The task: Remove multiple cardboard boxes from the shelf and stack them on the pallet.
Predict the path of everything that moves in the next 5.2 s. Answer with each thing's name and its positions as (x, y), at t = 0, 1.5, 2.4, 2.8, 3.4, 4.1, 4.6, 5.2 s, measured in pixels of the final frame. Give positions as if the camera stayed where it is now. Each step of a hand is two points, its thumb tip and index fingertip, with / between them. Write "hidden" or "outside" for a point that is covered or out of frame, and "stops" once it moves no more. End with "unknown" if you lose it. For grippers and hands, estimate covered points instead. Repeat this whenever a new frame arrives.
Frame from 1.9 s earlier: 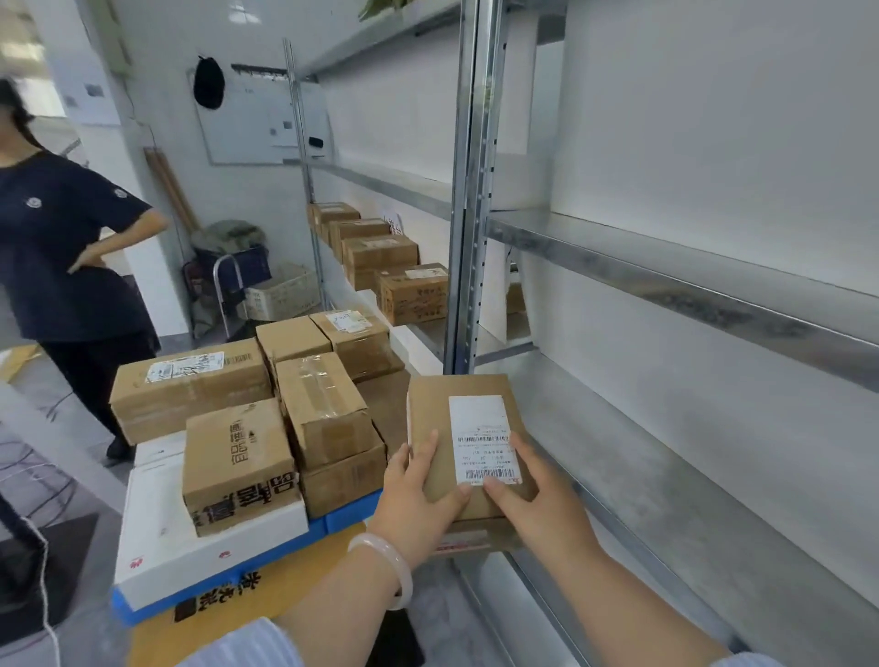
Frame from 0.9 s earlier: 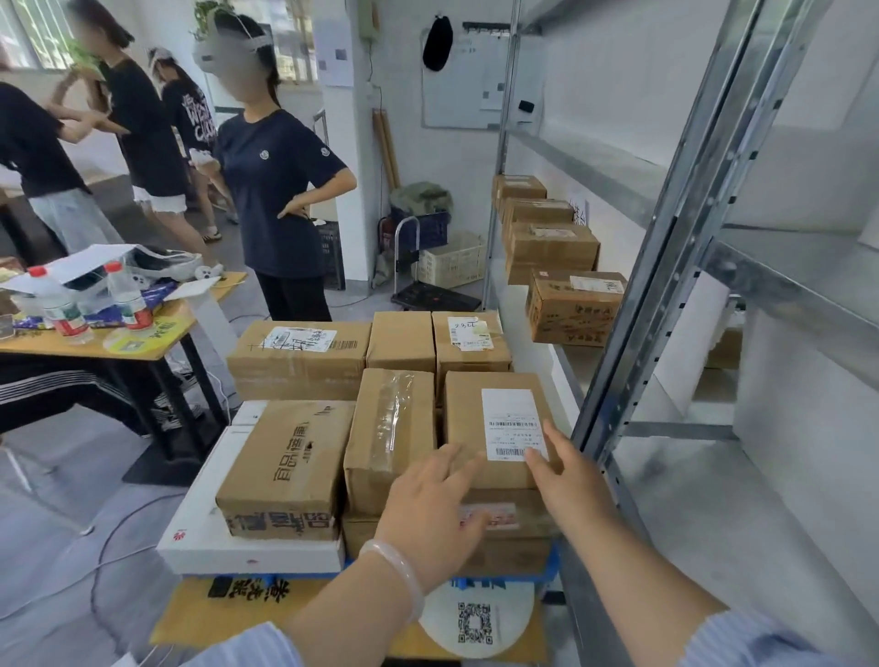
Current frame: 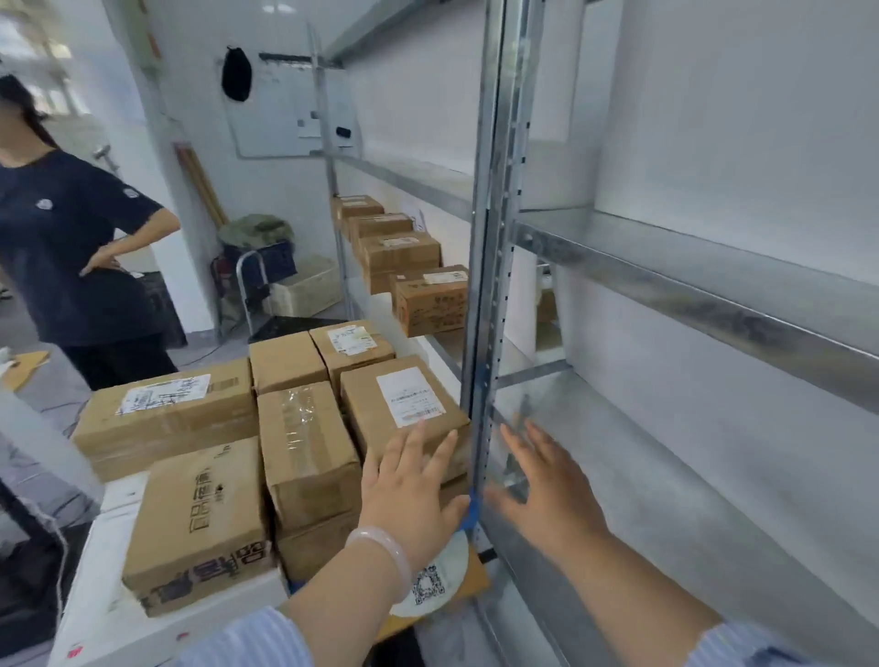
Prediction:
cardboard box with black Chinese print: (199, 523) (199, 523) (199, 523) (199, 523) (199, 523) (199, 523) (199, 523) (185, 503)

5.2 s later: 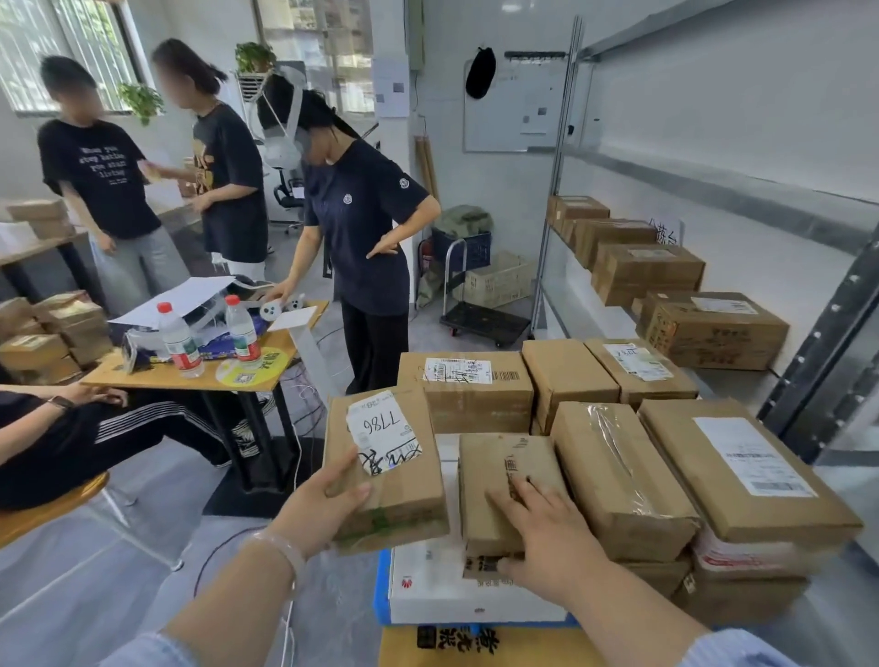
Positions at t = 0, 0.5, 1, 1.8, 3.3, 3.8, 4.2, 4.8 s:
cardboard box marked 7786: (386, 465) (401, 461) (411, 459) (417, 454) stops
cardboard box with black Chinese print: (511, 492) (497, 465) (504, 453) (506, 445) stops
left hand: (368, 479)/(355, 442) (385, 477)/(380, 441) (398, 473)/(391, 437) (407, 466)/(393, 429) (475, 448)/(465, 394) outside/(835, 580) unknown
right hand: (494, 553)/(488, 482) (492, 509)/(476, 452) (494, 491)/(483, 436) (500, 486)/(489, 430) (494, 479)/(515, 407) outside unknown

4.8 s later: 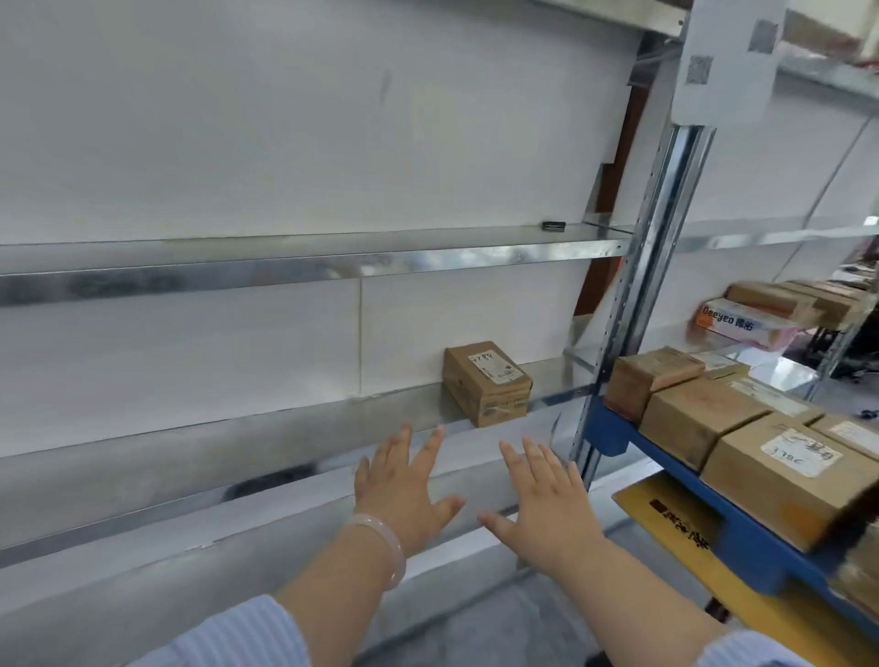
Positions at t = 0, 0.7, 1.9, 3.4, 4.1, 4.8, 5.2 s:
cardboard box marked 5288: (488, 382) (488, 373) (402, 390) outside hidden hidden hidden
left hand: (461, 489)/(439, 421) (494, 379)/(476, 349) (416, 389)/(395, 364) unknown
right hand: (479, 502)/(506, 431) (512, 392)/(529, 361) (425, 380)/(418, 353) outside unknown

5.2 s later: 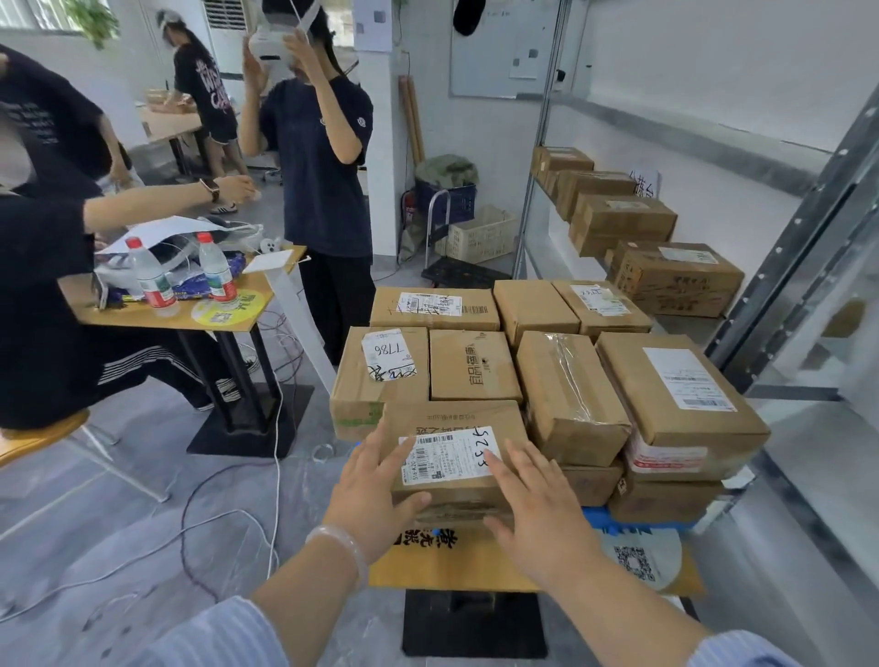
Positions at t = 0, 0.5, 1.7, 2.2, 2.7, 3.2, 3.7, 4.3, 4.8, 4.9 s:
left hand: (427, 488)/(409, 429) (430, 477)/(422, 431) (433, 402)/(418, 365) (407, 326)/(402, 303) (423, 326)/(416, 303) (415, 364)/(407, 333) (418, 367)/(410, 335) (431, 404)/(426, 362) (445, 477)/(439, 403) (443, 479)/(439, 404)
right hand: (481, 508)/(489, 441) (478, 500)/(487, 434) (449, 389)/(457, 344) (442, 327)/(454, 308) (444, 328)/(460, 308) (431, 363)/(446, 335) (433, 362)/(447, 332) (450, 400)/(450, 359) (470, 491)/(451, 405) (473, 491)/(452, 405)

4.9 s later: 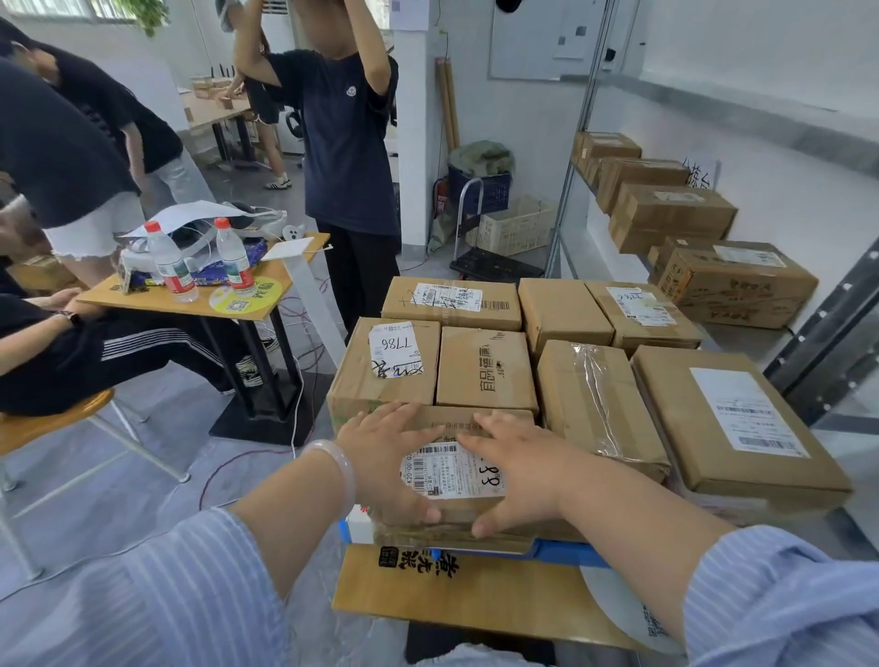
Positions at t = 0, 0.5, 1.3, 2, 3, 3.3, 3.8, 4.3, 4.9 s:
left hand: (438, 513)/(442, 421) (444, 500)/(448, 414) (607, 463)/(602, 406) (613, 429)/(599, 381) (600, 345)/(579, 319) (595, 347)/(579, 321) (599, 360)/(583, 326) (611, 427)/(586, 367) (630, 450)/(611, 389)
right hand: (471, 531)/(457, 423) (469, 511)/(457, 409) (727, 423)/(759, 399) (723, 402)/(748, 374) (651, 337)/(661, 323) (655, 333)/(660, 328) (668, 342)/(679, 320) (712, 395)/(729, 370) (724, 432)/(749, 394)

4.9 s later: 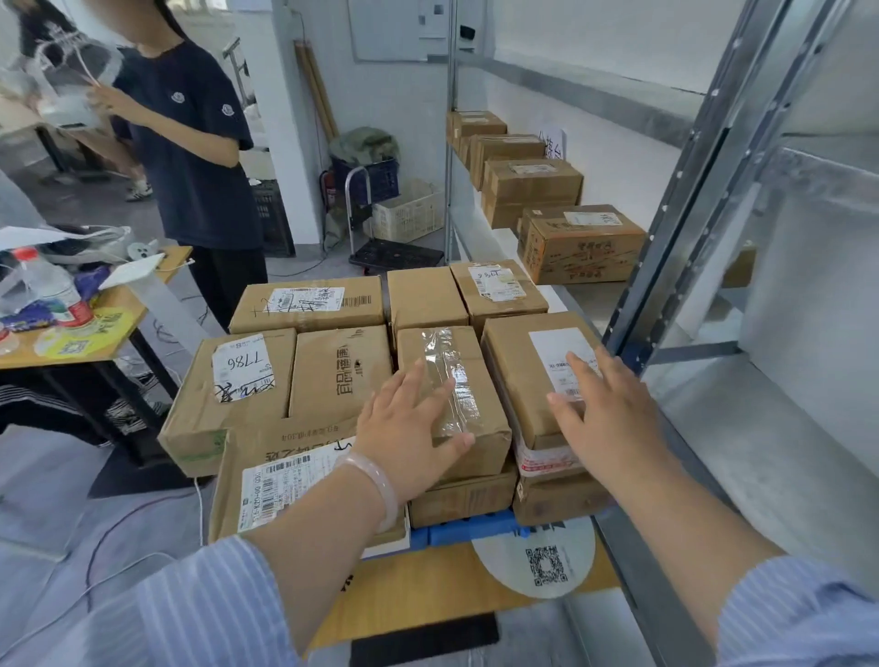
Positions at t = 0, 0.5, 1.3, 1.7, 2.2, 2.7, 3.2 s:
left hand: (469, 428)/(452, 371) (543, 567)/(524, 479) (588, 539)/(534, 471) (589, 556)/(536, 485) (481, 602)/(427, 539) (323, 612)/(254, 553) (317, 620)/(252, 556)
right hand: (552, 391)/(573, 350) (582, 548)/(630, 473) (600, 508)/(636, 442) (586, 522)/(617, 458) (500, 614)/(505, 522) (381, 596)/(383, 508) (373, 596)/(380, 511)

